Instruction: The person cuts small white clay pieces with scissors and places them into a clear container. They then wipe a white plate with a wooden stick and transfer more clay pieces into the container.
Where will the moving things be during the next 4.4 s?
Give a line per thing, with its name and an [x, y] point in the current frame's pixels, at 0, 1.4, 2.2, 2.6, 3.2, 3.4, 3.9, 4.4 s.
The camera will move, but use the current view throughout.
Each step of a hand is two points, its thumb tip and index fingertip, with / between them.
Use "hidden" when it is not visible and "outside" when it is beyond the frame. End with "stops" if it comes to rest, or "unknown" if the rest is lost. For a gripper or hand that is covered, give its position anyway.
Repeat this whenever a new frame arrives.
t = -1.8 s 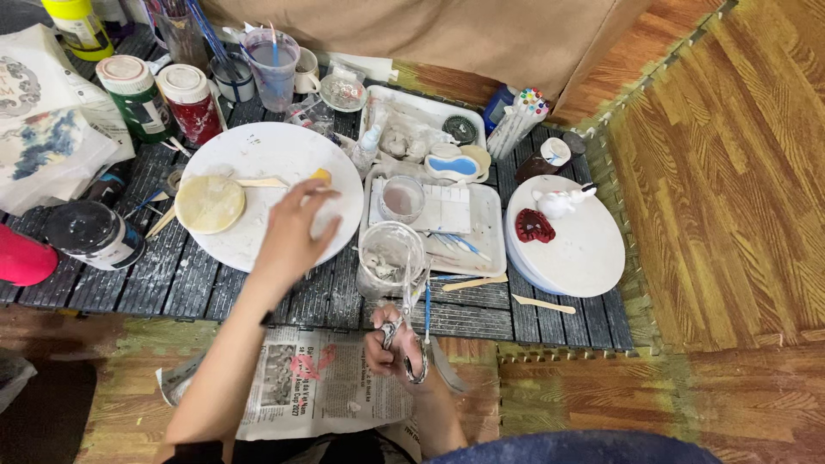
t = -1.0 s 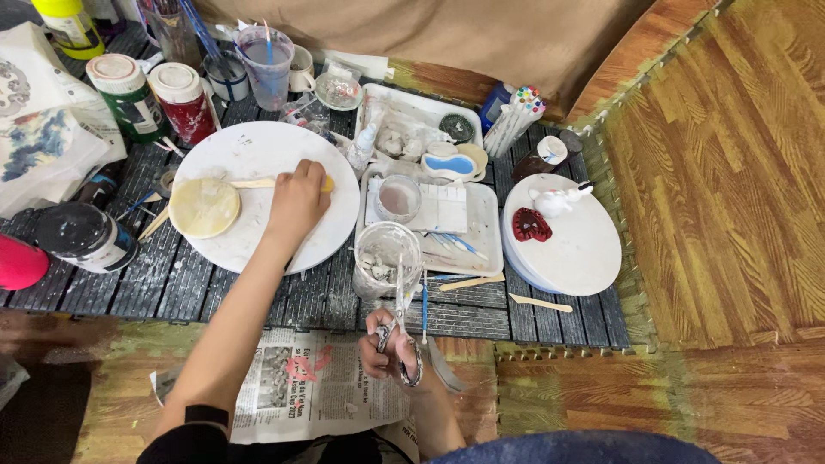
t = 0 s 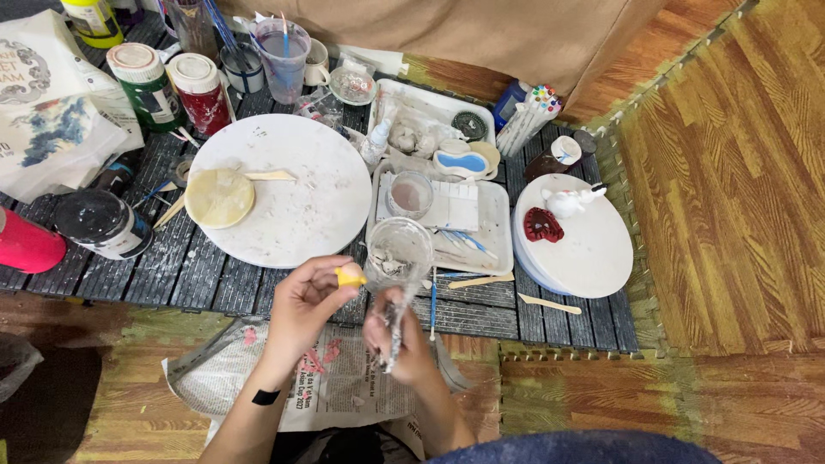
metal scissors: [400, 316] [316, 288] [299, 233] stops
small yellow mold: [349, 276] [280, 241] [243, 247] [289, 260] [308, 273] [323, 281] [350, 292] [366, 290]
small white clay piece: hidden hidden hidden hidden hidden [327, 277] [356, 285] [371, 292]
left hand: [351, 295]/[348, 263] [285, 249]/[281, 232] [246, 252]/[244, 237] [296, 271]/[288, 243] [314, 280]/[320, 257] [318, 278]/[333, 265] [345, 283]/[367, 279] [366, 293]/[378, 280]
right hand: [369, 316]/[375, 316] [291, 302]/[300, 300] [307, 247]/[315, 229] [311, 259]/[308, 250] [328, 280]/[325, 278] [340, 285]/[334, 286] [383, 285]/[377, 281] [384, 283]/[386, 283]

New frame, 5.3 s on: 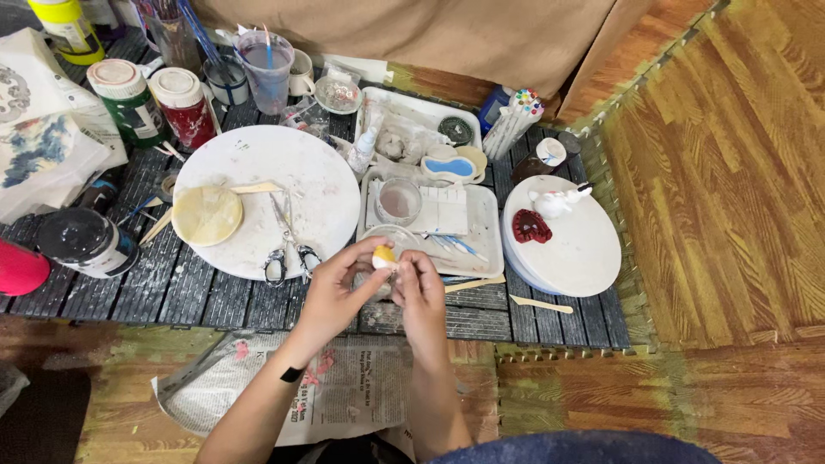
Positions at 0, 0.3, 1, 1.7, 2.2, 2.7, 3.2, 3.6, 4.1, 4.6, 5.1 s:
small yellow mold: [384, 253] [395, 243] [386, 238] [395, 240] [382, 240] [387, 237] [388, 240] [389, 237] [401, 239] [406, 238] [413, 236]
small white clay piece: [382, 262] [394, 254] [386, 248] [390, 249] [376, 249] [386, 246] [383, 249] [381, 246] [389, 245] [388, 240] [391, 237]
left hand: [385, 274]/[385, 238] [388, 269]/[398, 230] [386, 259]/[389, 222] [389, 262]/[398, 234] [378, 262]/[381, 232] [389, 258]/[392, 229] [391, 256]/[377, 223] [388, 253]/[381, 222] [391, 255]/[392, 226] [385, 251]/[391, 227] [385, 250]/[377, 230]
right hand: [407, 263]/[398, 263] [414, 243]/[407, 245] [403, 251]/[405, 245] [415, 235]/[412, 232] [411, 240]/[406, 234] [400, 249]/[400, 237] [395, 250]/[406, 219] [396, 247]/[403, 240] [412, 237]/[408, 234] [424, 233]/[411, 226] [429, 231]/[415, 220]

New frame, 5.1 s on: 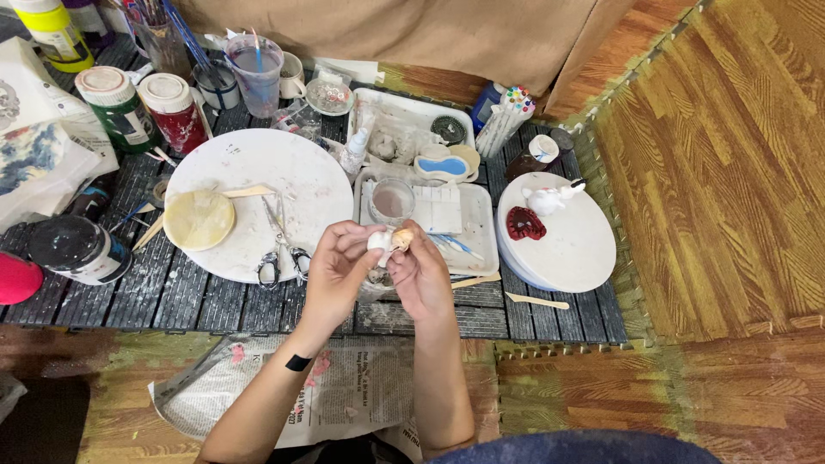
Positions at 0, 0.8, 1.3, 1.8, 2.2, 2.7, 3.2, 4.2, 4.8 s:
small yellow mold: [402, 238] [427, 254] [431, 265] [409, 277] [411, 278] [411, 281] [415, 271] hidden hidden
small white clay piece: [379, 241] [365, 245] hidden hidden hidden hidden hidden [381, 268] [381, 268]
round pale yellow mold: [198, 218] [198, 218] [198, 218] [198, 218] [198, 218] [198, 218] [198, 218] [187, 230] [120, 298]
left hand: [373, 254]/[364, 234] [370, 256]/[369, 232] [395, 282]/[394, 257] [381, 280]/[384, 270] [378, 274]/[383, 257] [383, 280]/[391, 265] [378, 264]/[376, 250] [190, 229]/[150, 199] [105, 306]/[78, 299]
right hand: [418, 233]/[403, 223] [448, 241]/[436, 239] [446, 246]/[435, 245] [392, 279]/[392, 266] [392, 272]/[397, 267] [395, 272]/[395, 271] [423, 263]/[419, 263] [342, 368]/[339, 345] [286, 353]/[285, 339]

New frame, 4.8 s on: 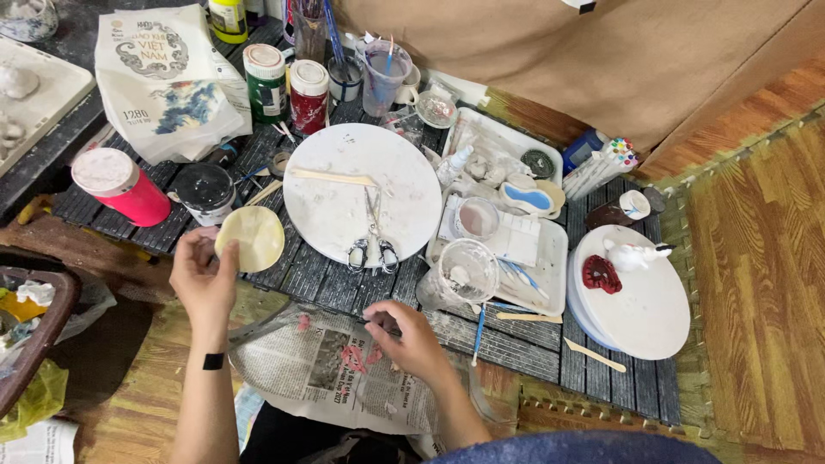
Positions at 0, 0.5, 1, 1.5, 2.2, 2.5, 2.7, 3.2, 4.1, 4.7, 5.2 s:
metal scissors: [373, 229] [373, 229] [373, 229] [373, 229] [373, 229] [373, 229] [373, 229] [373, 229] [401, 223] [394, 213] [374, 237]
round pale yellow mold: [250, 238] [333, 269] [342, 272] [452, 280] [479, 232] [521, 253] [612, 268] [556, 277] [540, 276] stops
wooden sculpting stick: [333, 177] [333, 177] [333, 177] [333, 177] [333, 177] [333, 177] [333, 177] [333, 177] [333, 201] [256, 220] [245, 235]
left hand: [233, 242]/[216, 229] [326, 292]/[317, 262] [320, 288]/[321, 267] [414, 308]/[421, 288] [457, 244]/[458, 230] [462, 262]/[465, 245] [410, 252]/[414, 242] [325, 275]/[338, 249] [307, 217]/[304, 212] [239, 253]/[235, 250] [317, 248]/[317, 243]
right hand: [366, 328]/[367, 315] [344, 285]/[345, 268] [352, 293]/[360, 273] [448, 305]/[458, 283] [491, 260]/[498, 243] [527, 254]/[527, 244] [607, 271]/[625, 266] [553, 274]/[571, 268] [387, 253]/[395, 228] [388, 241]/[401, 216] [369, 260]/[384, 239]

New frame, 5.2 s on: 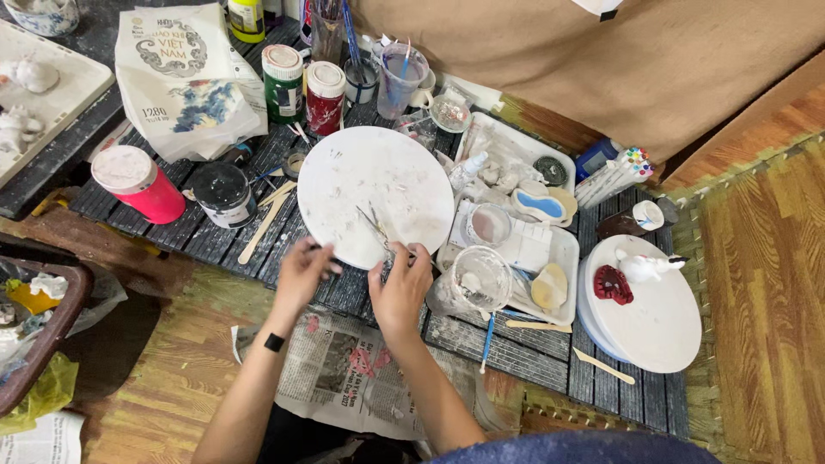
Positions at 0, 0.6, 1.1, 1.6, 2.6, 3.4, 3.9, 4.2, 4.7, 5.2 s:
metal scissors: [385, 241] [413, 297] [410, 284] [411, 285] hidden hidden hidden hidden [416, 287] [416, 287]
wooden sculpting stick: [263, 228] [263, 228] [250, 255] [242, 230] hidden [329, 234] [345, 197] [339, 216] [429, 225] [555, 179]
large round white plate: [375, 197] [350, 220] [340, 223] [340, 223] [338, 221] [337, 222] [339, 221] [340, 225] [337, 192] [403, 121]
left hand: [329, 249]/[329, 244] [290, 260]/[294, 260] [254, 255]/[244, 246] [229, 253]/[220, 238] [270, 251]/[253, 225] [256, 237]/[252, 211] [263, 248]/[267, 236] [264, 227]/[268, 225] [266, 210]/[273, 196] [327, 141]/[334, 120]
right hand: [380, 264]/[396, 243] [405, 319]/[414, 304] [377, 304]/[402, 283] [386, 305]/[393, 298] [375, 215]/[363, 199] [349, 237]/[334, 228] [370, 210]/[355, 196] [361, 221]/[347, 214] [422, 224]/[414, 209] [552, 188]/[553, 172]

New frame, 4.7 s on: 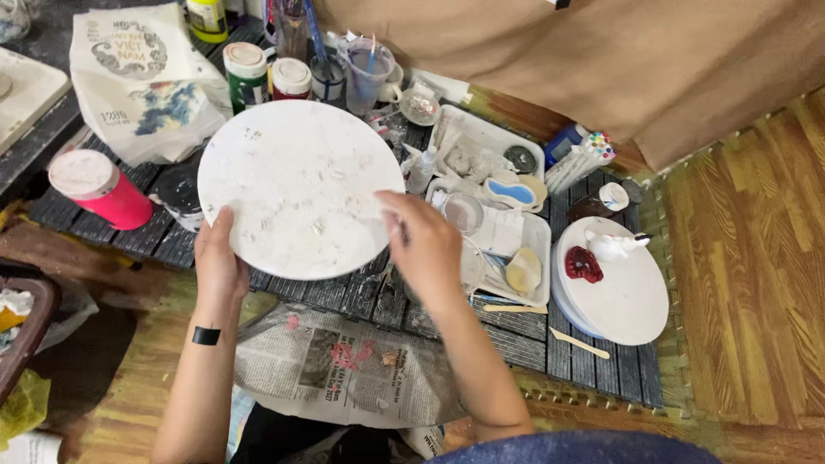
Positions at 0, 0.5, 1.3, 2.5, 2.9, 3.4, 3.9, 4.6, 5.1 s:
wooden sculpting stick: [391, 213] [507, 160] [427, 207] [474, 201] [474, 219] [507, 238] [473, 246] [483, 148] [468, 188]
large round white plate: [302, 188] [362, 111] [384, 137] [393, 151] [392, 152] [392, 152] [390, 154] [391, 156] [388, 161]
left hand: [226, 211]/[233, 195] [281, 135]/[289, 113] [328, 172]/[329, 149] [335, 181]/[341, 160] [333, 183]/[336, 158] [332, 184]/[335, 160] [329, 188]/[333, 163] stops
right hand: [386, 213]/[377, 199] [511, 169]/[510, 154] [437, 218]/[428, 204] [488, 209]/[482, 200] [487, 226]/[480, 217] [514, 241]/[510, 229] [492, 259]/[483, 245] [494, 157]/[493, 148] [484, 198]/[475, 189]

